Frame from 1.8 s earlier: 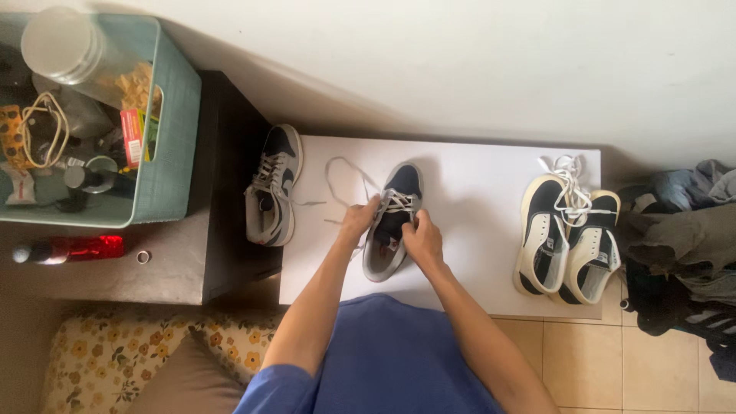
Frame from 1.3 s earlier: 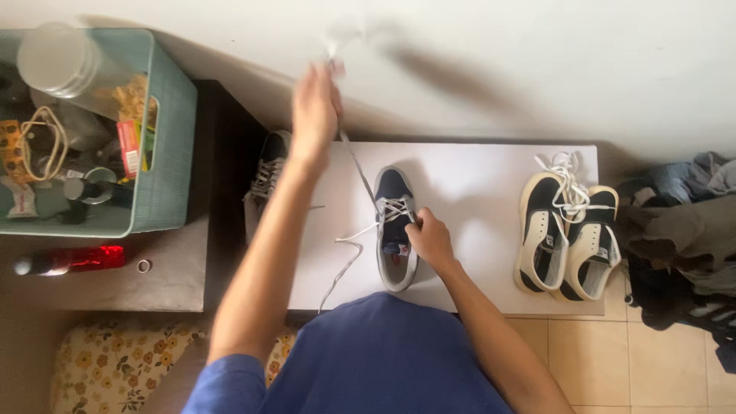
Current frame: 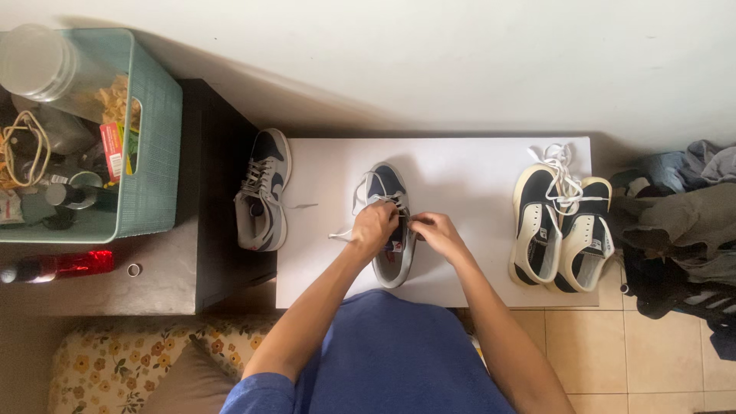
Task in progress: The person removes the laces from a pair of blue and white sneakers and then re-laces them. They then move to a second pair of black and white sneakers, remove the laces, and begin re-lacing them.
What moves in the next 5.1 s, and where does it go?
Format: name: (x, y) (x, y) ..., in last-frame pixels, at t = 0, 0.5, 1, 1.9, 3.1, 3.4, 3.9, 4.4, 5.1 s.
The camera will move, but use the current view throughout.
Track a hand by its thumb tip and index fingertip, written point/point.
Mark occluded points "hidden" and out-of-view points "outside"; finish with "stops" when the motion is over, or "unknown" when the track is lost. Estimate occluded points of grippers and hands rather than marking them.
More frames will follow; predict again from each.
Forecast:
navy and grey sneaker: (391, 224) (391, 224) (391, 223) (389, 224) (390, 227) (390, 229) (392, 225) (390, 225) (392, 244)
grey shoelace: (390, 202) (390, 202) (390, 201) (388, 205) (392, 211) (392, 212) (392, 208) (394, 209) (396, 226)
left hand: (395, 215)/(392, 216) (401, 215)/(397, 218) (396, 218)/(397, 207) (378, 223)/(342, 191) (379, 198)/(379, 193) (379, 193)/(382, 190) (379, 228)/(366, 192) (362, 215)/(356, 222) (315, 92)/(315, 132)
right hand: (412, 223)/(409, 221) (411, 225)/(409, 220) (413, 214)/(411, 213) (414, 220)/(421, 209) (415, 236)/(414, 231) (414, 235)/(415, 233) (420, 240)/(421, 243) (475, 250)/(478, 264) (557, 81)/(554, 117)

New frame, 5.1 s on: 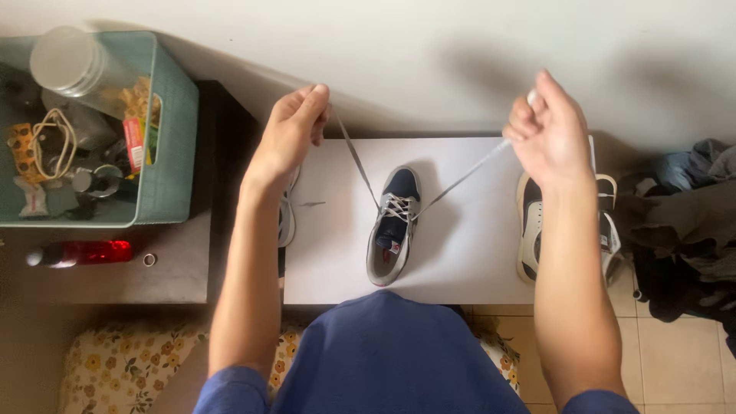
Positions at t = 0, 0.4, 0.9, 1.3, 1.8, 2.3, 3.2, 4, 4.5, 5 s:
navy and grey sneaker: (393, 225) (389, 213) (392, 211) (399, 208) (398, 207) (401, 210) stops
grey shoelace: (397, 208) (392, 195) (391, 194) (395, 190) (394, 188) (398, 191) (397, 192) (399, 194) stops
left hand: (324, 84)/(323, 120) (294, 95)/(298, 129) (364, 202)/(351, 189) (379, 216)/(377, 214) (379, 218)/(377, 212) (379, 218)/(377, 213) (384, 221)/(381, 212) (383, 216)/(382, 216) (343, 256)/(342, 256) (346, 252)/(343, 236)
right hand: (540, 74)/(540, 107) (479, 56)/(471, 56) (407, 192)/(402, 188) (393, 210)/(391, 205) (391, 208)/(395, 203) (391, 212)/(396, 208) (393, 212)/(396, 205) (392, 213)/(394, 204) (416, 221)/(427, 228) (414, 222)/(424, 227)

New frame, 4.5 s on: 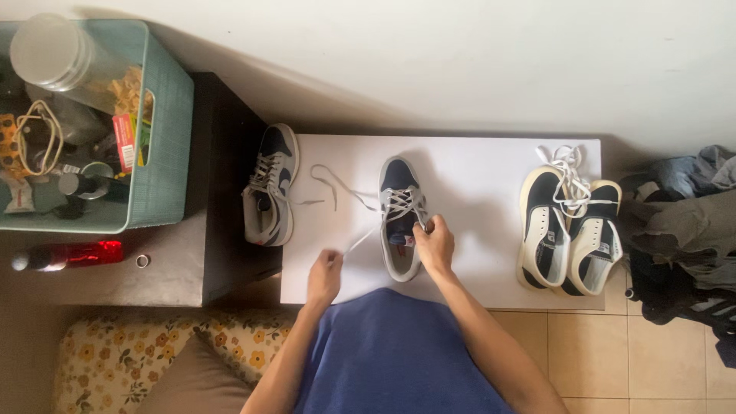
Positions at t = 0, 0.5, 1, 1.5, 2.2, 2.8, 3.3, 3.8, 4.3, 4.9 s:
left hand: (340, 257)/(339, 256) (343, 254)/(341, 237) (369, 239)/(369, 236) (375, 201)/(376, 207) (317, 47)/(337, 40) (404, 187)/(402, 182) (404, 219)/(400, 219) (406, 218)/(400, 220) (405, 219)/(399, 222) (402, 227)/(403, 210)
right hand: (416, 224)/(428, 231) (414, 225)/(425, 230) (419, 223)/(427, 225) (411, 226)/(421, 228) (412, 229)/(421, 230) (409, 228)/(417, 220) stops

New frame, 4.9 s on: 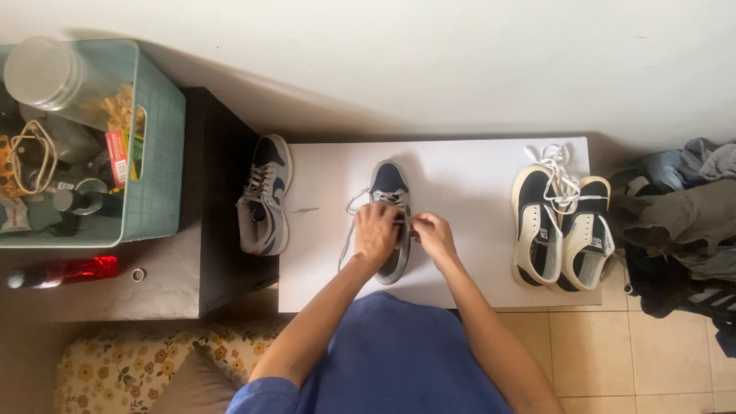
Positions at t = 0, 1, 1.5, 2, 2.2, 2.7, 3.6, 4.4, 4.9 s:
left hand: (395, 227)/(396, 209) (373, 222)/(348, 199) (372, 224)/(361, 204) (377, 215)/(380, 213) (371, 225)/(368, 208) (368, 223)/(361, 208) (279, 150)/(283, 177) (366, 229)/(364, 226) (368, 230)/(369, 227)
right hand: (414, 221)/(410, 222) (414, 229)/(414, 227) (420, 233)/(422, 216) (407, 227)/(407, 224) (408, 227)/(408, 225) (415, 235)/(415, 235) (552, 164)/(541, 171) (384, 222)/(383, 218) (381, 222)/(380, 219)

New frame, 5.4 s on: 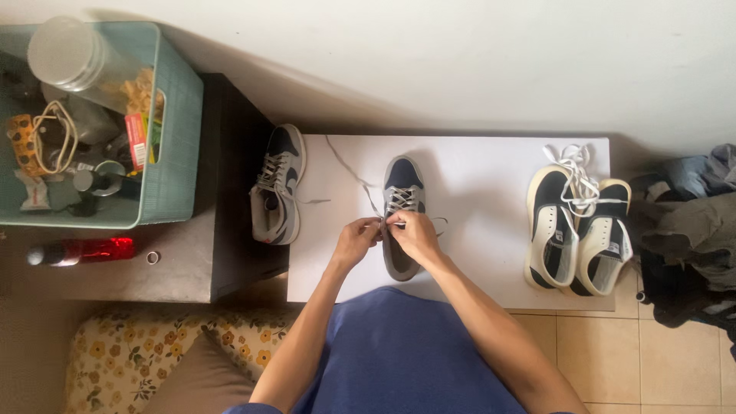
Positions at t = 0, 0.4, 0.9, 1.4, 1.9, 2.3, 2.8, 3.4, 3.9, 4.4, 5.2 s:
left hand: (376, 224)/(380, 222) (358, 232)/(358, 230) (301, 296)/(301, 294) (365, 199)/(365, 208) (375, 115)/(388, 119) (416, 193)/(417, 189) (406, 221)/(414, 217) (408, 221)/(407, 215) (413, 219)/(410, 213) (382, 232)/(373, 199) (369, 226)/(366, 229)
right hand: (391, 225)/(388, 222) (407, 230)/(420, 218) (417, 229)/(425, 229) (409, 228)/(421, 226) (413, 230)/(422, 226) (417, 231)/(424, 224) (424, 227)/(423, 222) (424, 228)/(423, 224) (426, 226)/(423, 220) (437, 224)/(433, 225) (431, 229)/(434, 217)

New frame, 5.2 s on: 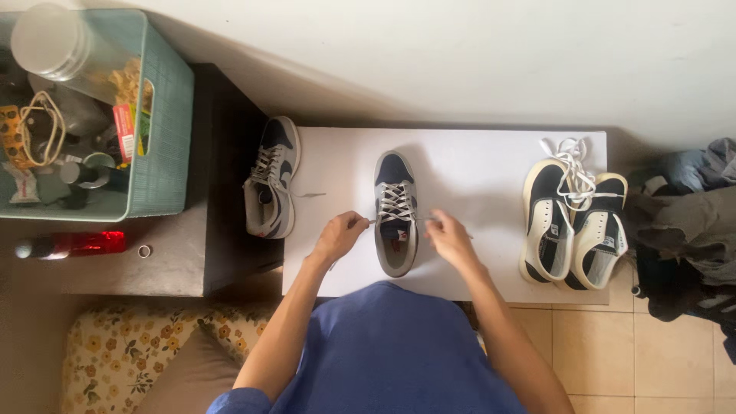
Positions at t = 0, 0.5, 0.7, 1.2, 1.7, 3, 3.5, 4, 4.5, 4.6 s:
left hand: (365, 222)/(363, 225) (345, 216)/(342, 217) (347, 220)/(341, 214) (376, 229)/(372, 223) stops
right hand: (428, 225)/(431, 214) (447, 212)/(444, 212) (488, 202)/(486, 201) (420, 202)/(415, 198) (387, 222)/(392, 210) (387, 223)/(391, 212) (386, 223)/(387, 213) stops

